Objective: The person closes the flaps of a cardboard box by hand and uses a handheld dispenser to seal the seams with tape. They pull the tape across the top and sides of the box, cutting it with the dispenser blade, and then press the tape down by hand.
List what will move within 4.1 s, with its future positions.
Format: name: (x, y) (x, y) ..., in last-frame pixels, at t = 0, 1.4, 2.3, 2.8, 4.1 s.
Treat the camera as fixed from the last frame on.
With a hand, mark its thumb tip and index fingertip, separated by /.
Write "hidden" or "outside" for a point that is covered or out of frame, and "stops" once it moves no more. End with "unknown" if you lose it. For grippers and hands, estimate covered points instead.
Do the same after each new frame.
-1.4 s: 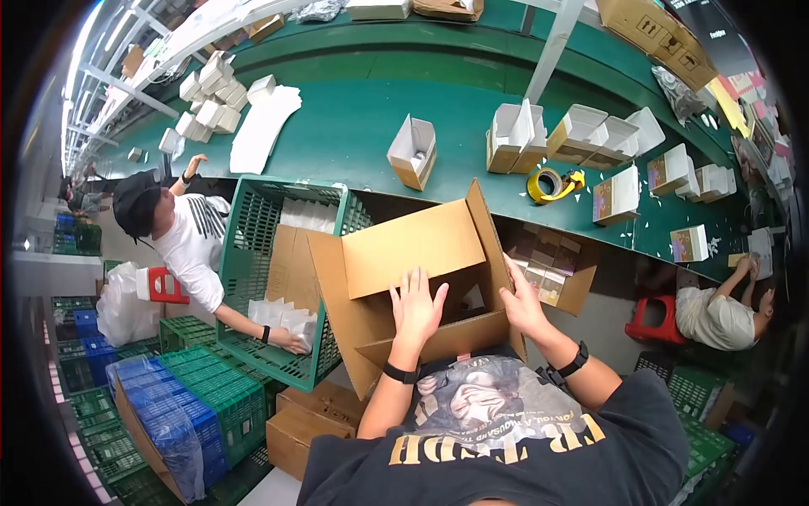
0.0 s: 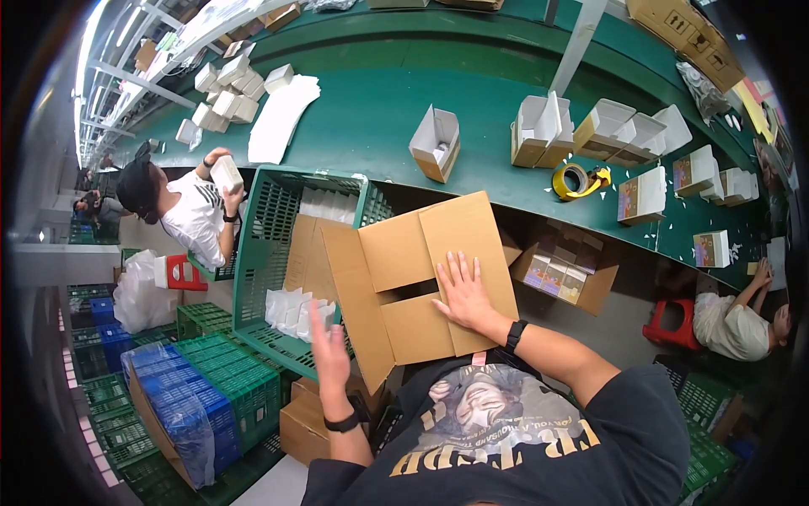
plain brown cardboard box: (423, 288) (436, 277) (530, 379) (532, 350) (520, 330)
left hand: (333, 331)/(304, 306) (430, 212)/(420, 205) (493, 340)/(475, 334) (502, 327)/(490, 325) (505, 326)/(495, 314)
right hand: (436, 300)/(440, 264) (478, 345)/(467, 341) (578, 403)/(579, 398) (571, 368)/(570, 366) (596, 187)/(599, 197)

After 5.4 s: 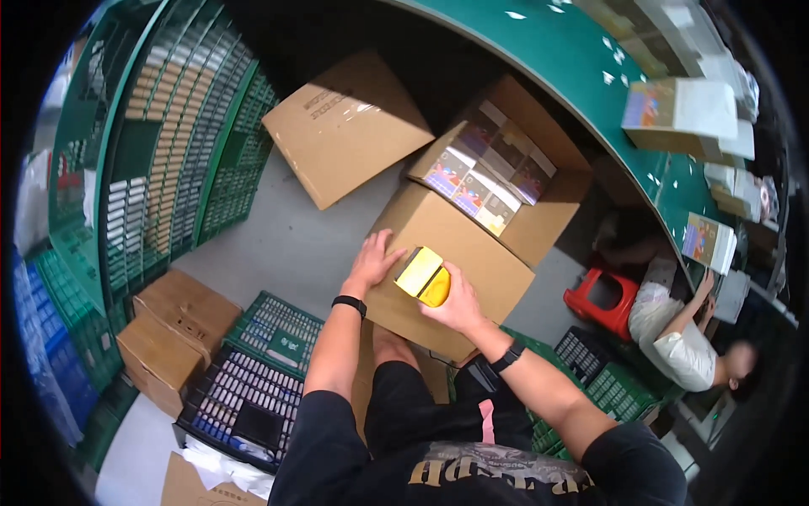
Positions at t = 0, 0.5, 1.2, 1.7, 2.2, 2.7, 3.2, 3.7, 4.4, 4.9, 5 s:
plain brown cardboard box: (449, 268) (417, 257) stops
yellow tape dispenser with tape roll: (425, 277) (413, 281) (395, 281) (392, 279) (396, 280) (391, 270) (385, 269) (390, 267) (405, 267) (467, 293) (487, 301)
left hand: (403, 249)/(390, 230) (387, 256)/(390, 251) (383, 267)/(387, 256) (386, 250)/(389, 248) (391, 254)/(389, 253) (388, 244)/(389, 244) (387, 243)/(389, 243) (397, 238)/(399, 240) (401, 246)/(400, 247) (326, 259)/(315, 242) (339, 295)/(325, 266)
right hand: (420, 303)/(442, 260) (428, 307)/(437, 267) (421, 308)/(427, 267) (418, 307)/(425, 266) (421, 310)/(429, 267) (423, 309)/(429, 263) (414, 303)/(418, 258) (425, 304)/(430, 262) (443, 306)/(454, 265) (476, 316)/(491, 280) (514, 308)/(498, 288)

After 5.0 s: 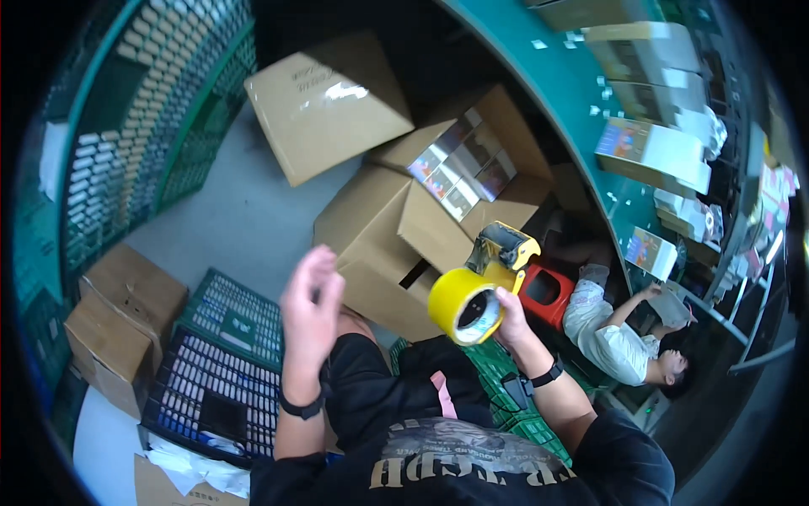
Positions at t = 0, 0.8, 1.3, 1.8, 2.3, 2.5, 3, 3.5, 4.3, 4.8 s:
yellow tape dispenser with tape roll: (482, 286) (652, 414) (625, 457) (618, 444) (642, 428) (637, 434) (633, 436) (634, 420) (631, 419) (626, 420)
left hand: (343, 276)/(324, 246) (639, 451)/(671, 407) (636, 471)/(645, 465) outside/(673, 447) (600, 471)/(642, 449) (603, 476)/(649, 457) (598, 480)/(646, 459) (596, 454)/(637, 428) (618, 441)/(637, 416) (622, 439)/(639, 412)
right hand: (497, 293)/(476, 276) (648, 418)/(660, 361) (626, 449)/(595, 452) (631, 455)/(610, 423) (619, 449)/(644, 393) (595, 445)/(627, 418) (593, 445)/(613, 418) (609, 445)/(629, 405) (630, 429)/(633, 376) (630, 426)/(626, 374)

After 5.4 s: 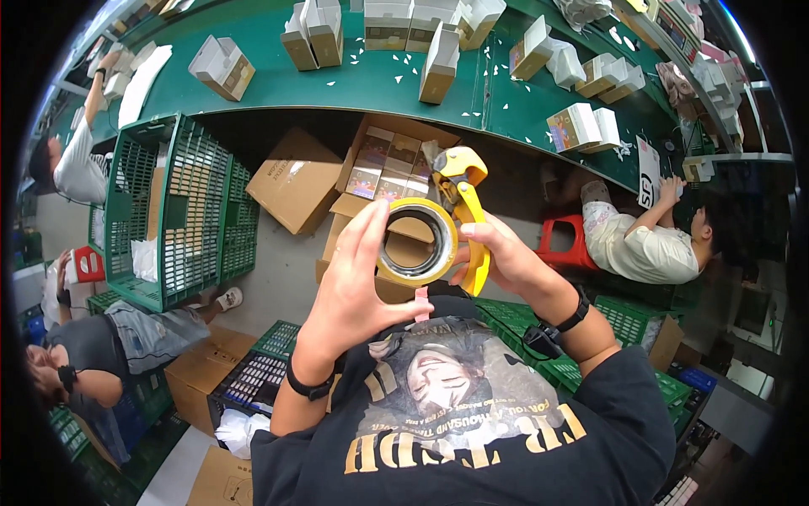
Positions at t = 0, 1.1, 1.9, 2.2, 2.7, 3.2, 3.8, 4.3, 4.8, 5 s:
yellow tape dispenser with tape roll: (437, 225) (392, 333) (382, 480) (404, 485) (441, 456) (468, 465) (429, 420) (433, 439) (434, 459) (438, 460)
left hand: (423, 286)/(386, 199) (420, 373)/(334, 375) (382, 489)/outside (408, 494)/outside (450, 486)/(401, 466) (472, 483)/(425, 489) (415, 450)/(370, 413) (394, 449)/(395, 431) (387, 476)/(388, 470) (379, 481)/(375, 474)
right hand: (462, 232)/(443, 212) (434, 331)/(392, 290) (418, 496)/(388, 438) (443, 500)/(405, 435) (464, 445)/(454, 435) (484, 450)/(466, 442) (445, 413)/(428, 398) (458, 433)/(434, 441) (460, 443)/(438, 473) (462, 452)/(439, 482)

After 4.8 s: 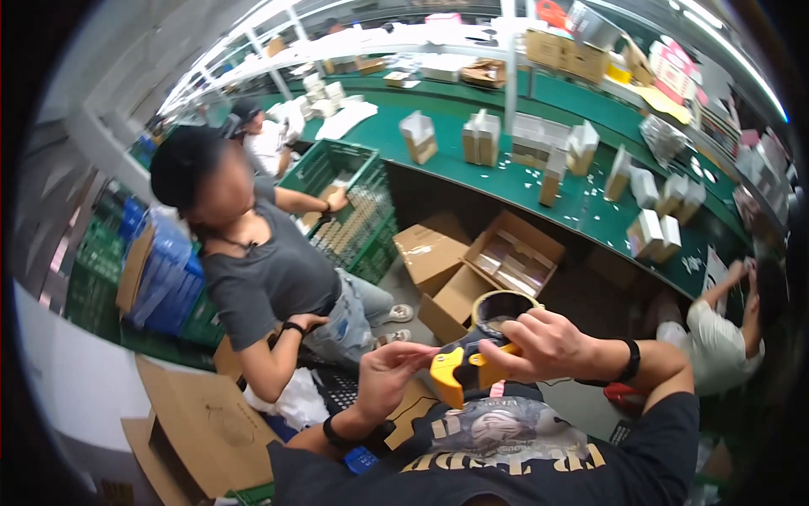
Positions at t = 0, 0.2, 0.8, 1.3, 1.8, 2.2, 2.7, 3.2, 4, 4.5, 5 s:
yellow tape dispenser with tape roll: (480, 348) (484, 344) (478, 375) (508, 371) (500, 379) (489, 353) (511, 322) (468, 358) (480, 385) (490, 391) (487, 395)
left hand: (430, 359)/(436, 350) (421, 360)/(425, 345) (411, 384)/(416, 383) (423, 381)/(429, 379) (418, 379)/(424, 381) (424, 345)/(427, 343) (452, 316)/(454, 307) (425, 347)/(428, 338) (434, 363)/(443, 355) (444, 372)/(453, 367) (480, 386)/(478, 380)
right hand: (505, 352)/(483, 341) (505, 349)/(480, 345) (507, 382)/(485, 379) (529, 376)/(512, 369) (515, 396)/(505, 374) (501, 380)/(494, 340) (519, 344)/(516, 303) (496, 373)/(484, 338) (496, 405)/(498, 370) (503, 412)/(505, 377) (486, 411)/(497, 372)

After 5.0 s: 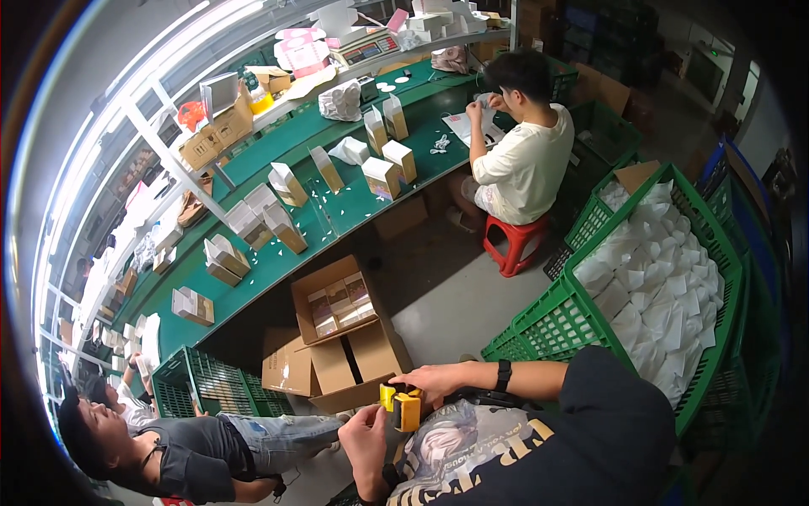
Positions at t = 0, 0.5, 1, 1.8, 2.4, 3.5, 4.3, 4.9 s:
yellow tape dispenser with tape roll: (402, 405) (395, 417) (377, 433) (375, 437) (378, 433) (377, 434) (364, 434) (357, 414)
left hand: (381, 410)/(377, 408) (385, 414)/(380, 419) (368, 428)/(366, 436) (365, 433)/(363, 439) (367, 429)/(366, 436) (367, 429)/(365, 436) (362, 434)/(364, 442) (352, 425)/(357, 433)
right hand: (423, 409)/(390, 384) (421, 389)/(403, 373) (658, 306)/(612, 308) (678, 335)/(649, 338) (674, 362)/(650, 360) (653, 403)/(638, 392) (381, 388)/(384, 385) (386, 341)/(394, 369)

